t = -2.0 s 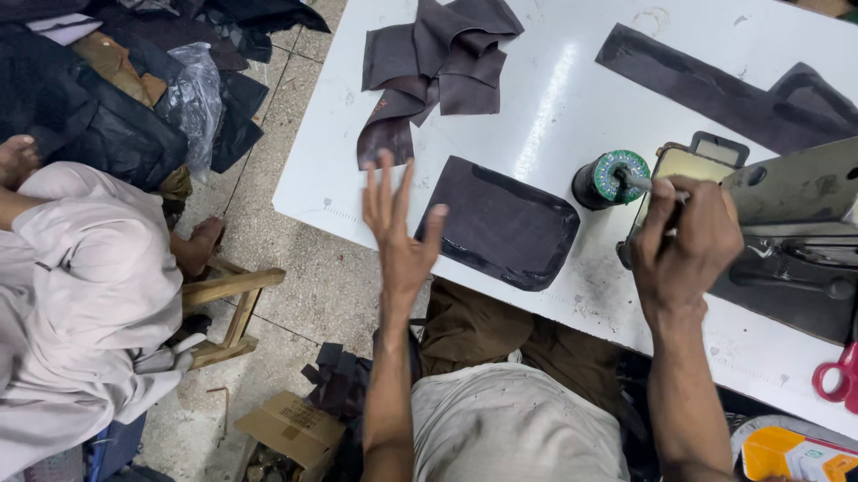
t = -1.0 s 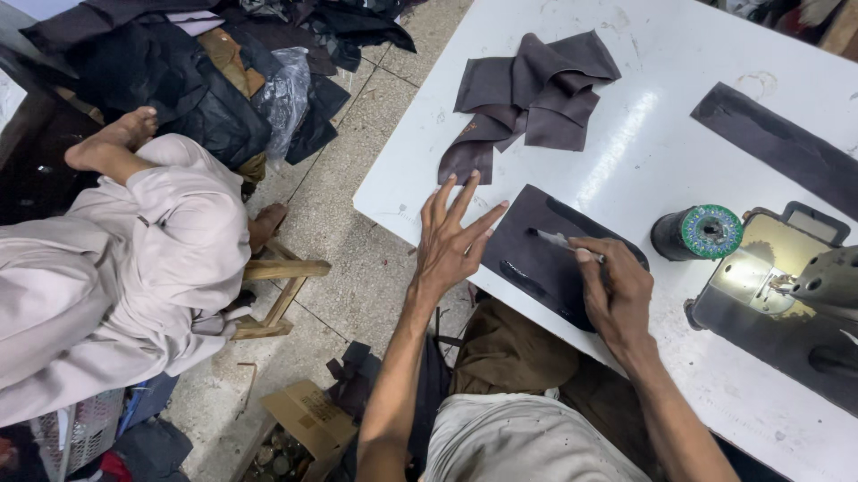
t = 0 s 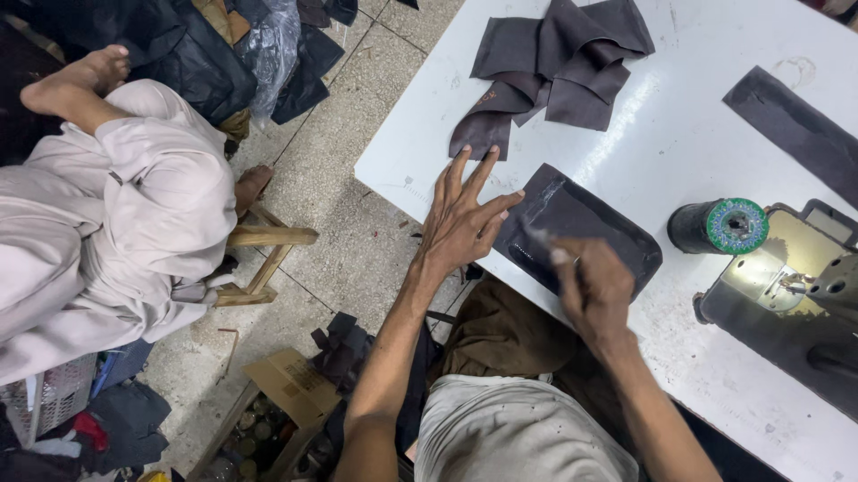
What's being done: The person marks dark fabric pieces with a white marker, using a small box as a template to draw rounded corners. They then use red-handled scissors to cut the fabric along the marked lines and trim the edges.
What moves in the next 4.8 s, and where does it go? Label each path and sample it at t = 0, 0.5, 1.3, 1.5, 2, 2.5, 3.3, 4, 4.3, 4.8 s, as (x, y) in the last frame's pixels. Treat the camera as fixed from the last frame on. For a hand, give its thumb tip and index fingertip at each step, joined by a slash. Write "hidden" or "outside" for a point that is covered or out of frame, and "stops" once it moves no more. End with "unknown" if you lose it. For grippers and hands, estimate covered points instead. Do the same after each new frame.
thin grey applicator pen: (540, 238) (561, 239) (565, 268) (548, 294) (628, 234) (615, 217) (560, 326) (610, 321) (676, 371) (747, 405)
left hand: (498, 215)/(519, 200) (494, 216)/(525, 192) (499, 220)/(530, 195) (497, 217)/(532, 194) (534, 228)/(557, 199) (523, 242)/(543, 208) (521, 237)/(541, 205) (522, 232)/(543, 197) stops
right hand: (561, 241)/(559, 234) (585, 234)/(573, 237) (569, 273)/(568, 267) (548, 284)/(550, 278) (629, 235)/(625, 236) (621, 218)/(616, 220) (547, 331)/(555, 326) (597, 324)/(597, 317) (667, 353)/(655, 353) (719, 357)/(705, 358)

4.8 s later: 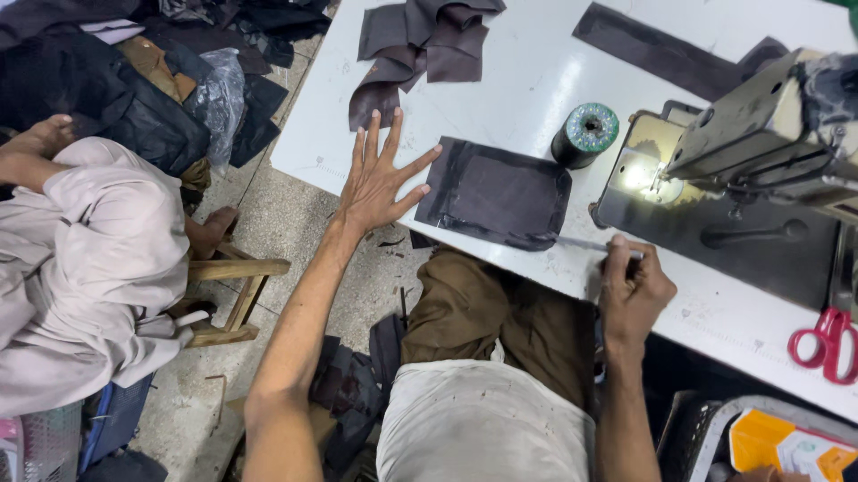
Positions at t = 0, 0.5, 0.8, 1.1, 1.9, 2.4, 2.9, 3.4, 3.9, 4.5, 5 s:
thin grey applicator pen: (593, 245) (611, 200) (616, 171) (590, 162) (594, 107) (590, 148) stops
black spool with green top: (586, 134) (586, 134) (586, 134) (586, 134) (586, 134) (588, 185) (613, 186) (596, 161) stops
dark fabric piece with rounded corners: (493, 193) (493, 193) (493, 193) (493, 193) (502, 204) (583, 89) (646, 48) stops
long dark fabric strip with seam: (452, 33) (452, 33) (452, 33) (452, 33) (452, 33) (452, 33) (457, 66) outside (424, 113) (430, 156) (442, 166)
left hand: (431, 194)/(439, 156) (431, 196)/(437, 158) (440, 191)/(443, 150) (442, 196)/(444, 156) (457, 161)/(456, 155) (582, 42)/(582, 31) (443, 55)/(437, 17) (422, 42)/outside (297, 152)/(304, 130) (414, 182)/(408, 169) (391, 204)/(421, 166)
right hand: (614, 245)/(608, 253) (625, 203)/(616, 210) (631, 185)/(627, 191) (596, 197)/(603, 191) (586, 135)/(605, 134) (551, 201)/(638, 157) (575, 216)/(657, 186) (454, 171)/(526, 111) (537, 111)/(517, 84) (433, 151)/(431, 136) (434, 170)/(444, 150)

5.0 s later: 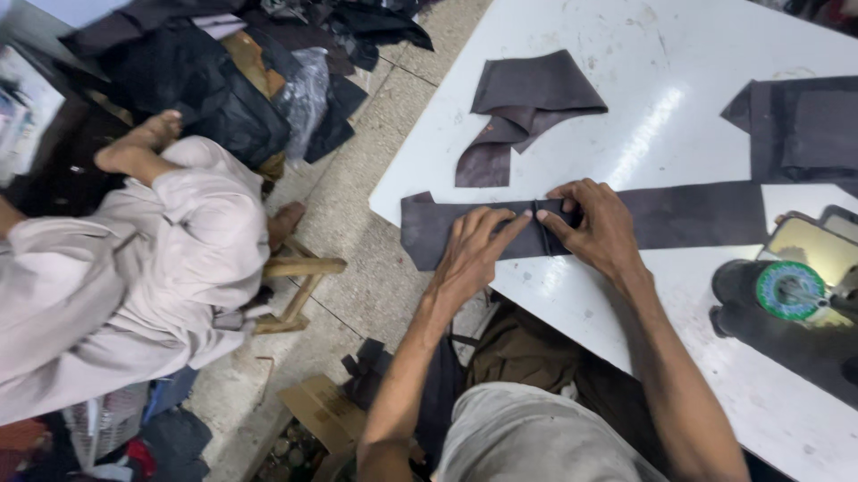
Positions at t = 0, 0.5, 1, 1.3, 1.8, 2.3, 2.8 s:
long dark fabric strip with seam: (556, 225) (555, 219) (558, 218) (558, 219) (550, 223) (576, 214) (565, 218)
right hand: (538, 217)/(552, 196) (536, 212)/(548, 194) (533, 214)/(546, 193) (536, 212)/(546, 195) (529, 204)/(549, 198) (685, 314)/outside outside

